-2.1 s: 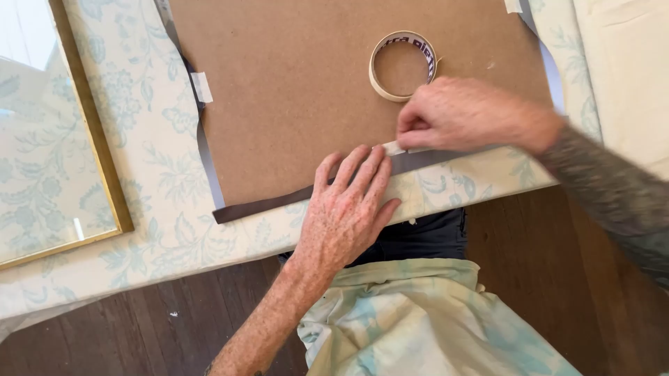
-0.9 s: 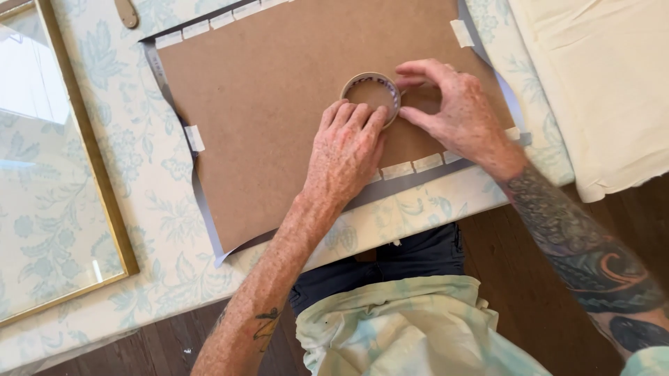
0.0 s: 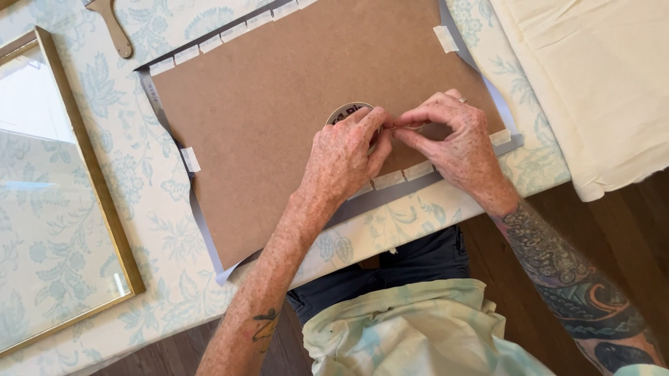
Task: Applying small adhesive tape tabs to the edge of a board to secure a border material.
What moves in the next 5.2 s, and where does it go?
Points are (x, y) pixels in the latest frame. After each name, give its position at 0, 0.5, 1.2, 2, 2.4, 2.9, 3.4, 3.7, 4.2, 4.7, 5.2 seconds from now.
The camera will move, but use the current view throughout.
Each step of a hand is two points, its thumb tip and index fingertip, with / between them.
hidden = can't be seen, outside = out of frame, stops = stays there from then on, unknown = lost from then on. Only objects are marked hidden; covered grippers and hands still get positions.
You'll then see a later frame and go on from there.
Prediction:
roll of masking tape: (351, 123) (355, 125) (312, 146) (295, 128) (295, 138) stops
small masking tape tab: (393, 126) (392, 125) (349, 204) (341, 201) (330, 214) stops
left hand: (389, 135)/(388, 130) (385, 120)/(383, 118) (327, 142)/(327, 135) (300, 154)/(307, 146) (324, 216)/(319, 201) (324, 209)/(312, 190) (324, 210)/(313, 190) (323, 210)/(314, 191) (330, 215)/(320, 191) (316, 223)/(324, 196) (325, 216)/(322, 217)
right hand: (392, 132)/(395, 122) (394, 119)/(394, 117) (358, 206)/(354, 202) (346, 203)/(345, 200) (329, 214)/(328, 200) (329, 209)/(328, 201) (330, 211)/(329, 199) (330, 210)/(331, 196) (333, 212)/(331, 197) (355, 198)/(325, 197) (334, 214)/(333, 207)

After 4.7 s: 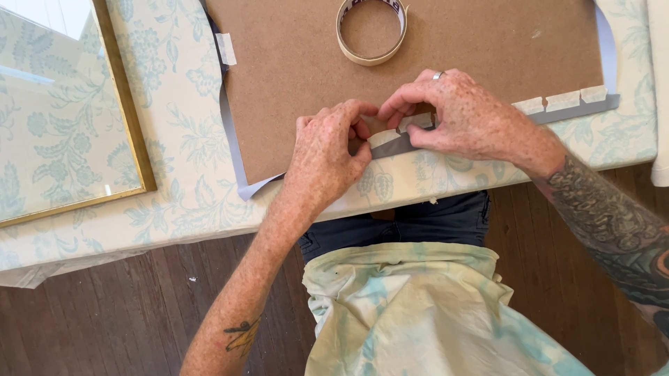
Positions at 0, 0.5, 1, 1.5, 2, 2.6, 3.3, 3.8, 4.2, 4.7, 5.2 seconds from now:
left hand: (359, 150)/(377, 120) (373, 143)/(370, 144) (371, 147)/(369, 146) (372, 147)/(363, 127) (366, 144)/(364, 122) (364, 144)/(361, 122) (367, 143)/(359, 124) (368, 140)/(354, 117) (365, 140)/(351, 115) (365, 141)/(350, 115) (360, 143)/(350, 114)
right hand: (415, 128)/(381, 119) (386, 142)/(386, 133) (396, 133)/(386, 129) (384, 141)/(398, 135) (387, 137)/(394, 133) (381, 143)/(395, 135) stops

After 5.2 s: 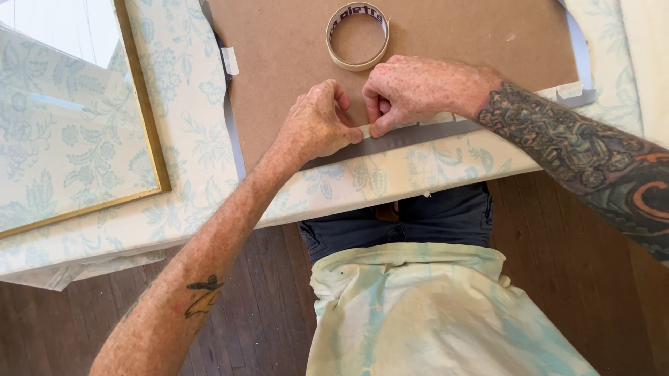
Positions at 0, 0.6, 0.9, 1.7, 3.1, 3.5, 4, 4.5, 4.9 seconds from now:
small masking tape tab: (365, 132) (366, 132) (366, 134) (379, 128) (374, 132) stops
left hand: (355, 139)/(344, 113) (348, 137)/(348, 115) (348, 145)/(341, 117) (391, 185)/(368, 128) (408, 187)/(394, 137) (400, 186)/(384, 139) (401, 186)/(388, 136) (364, 182)/(341, 142) (264, 186)/(255, 171)
right hand: (375, 137)/(384, 129) (377, 140)/(386, 121) (378, 140)/(388, 113) (418, 143)/(385, 114) (443, 156)/(420, 135) (445, 130)/(425, 112) (434, 118)/(421, 101) (445, 123)/(425, 105) (440, 121)/(423, 102)

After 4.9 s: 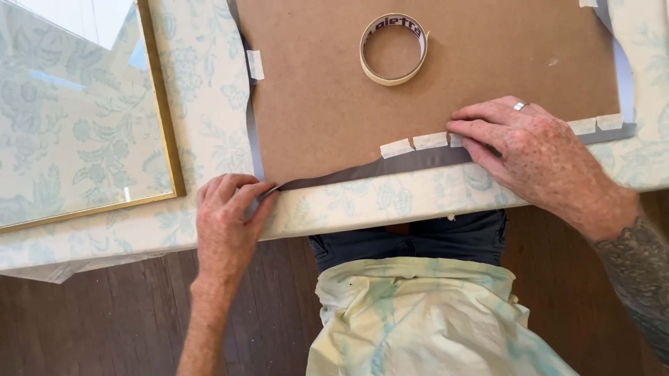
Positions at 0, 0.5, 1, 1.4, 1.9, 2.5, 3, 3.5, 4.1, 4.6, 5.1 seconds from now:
left hand: (276, 196)/(268, 181) (266, 193)/(263, 191) (264, 184)/(260, 186) (261, 181)/(258, 181) (260, 178)/(256, 172) (271, 182)/(270, 176) (271, 182)/(270, 176) (334, 202)/(344, 180) (401, 222)/(377, 171) (430, 203)/(409, 160) (406, 169)/(398, 154)
right hand: (466, 145)/(450, 124) (467, 140)/(448, 126) (404, 167)/(388, 151) (374, 154)/(379, 152) (372, 143)/(359, 144) (383, 151)/(373, 145) (368, 175)/(382, 157) (432, 136)/(429, 128) (486, 135)/(457, 116) (451, 135)/(432, 123) (441, 131)/(436, 129)

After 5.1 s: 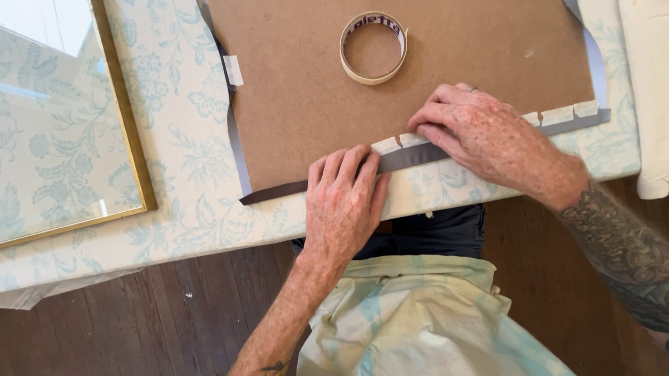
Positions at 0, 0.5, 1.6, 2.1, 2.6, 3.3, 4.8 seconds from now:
small masking tape tab: (385, 146) (385, 146) (420, 136) (414, 140) (411, 142) (409, 142) (382, 147)
left hand: (384, 172)/(376, 157) (390, 158)/(386, 149) (400, 140)/(395, 139) (399, 140)/(395, 140) (413, 145)/(405, 140) (403, 143)/(392, 144) (372, 160)/(369, 141)
right hand: (416, 132)/(412, 130) (408, 137)/(401, 134) (430, 131)/(415, 120) (415, 140)/(420, 136) (414, 141)/(420, 137) (418, 140)/(427, 141) (388, 140)/(392, 137)

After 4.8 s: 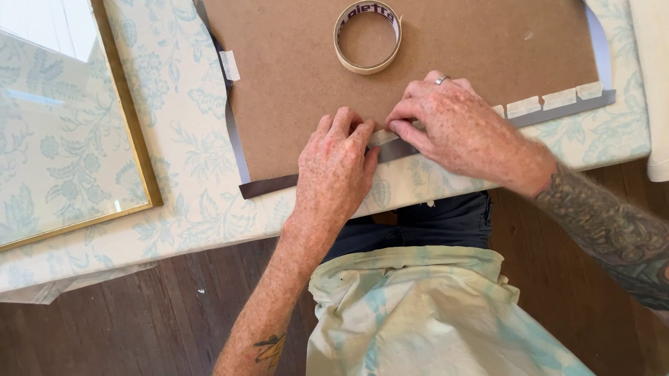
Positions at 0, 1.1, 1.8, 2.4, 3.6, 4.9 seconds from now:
small masking tape tab: (382, 137) (378, 138) (378, 139) (382, 142) (413, 130) (404, 127)
left hand: (373, 150)/(370, 131) (373, 150)/(369, 130) (373, 152)/(367, 137) (376, 144)/(371, 139) (404, 137)/(397, 140) (396, 130)/(383, 139)
right hand: (388, 129)/(392, 127) (388, 137)/(395, 125) (387, 133)/(405, 118) (386, 142)/(391, 134) (421, 133)/(432, 129) (410, 134)/(430, 126)

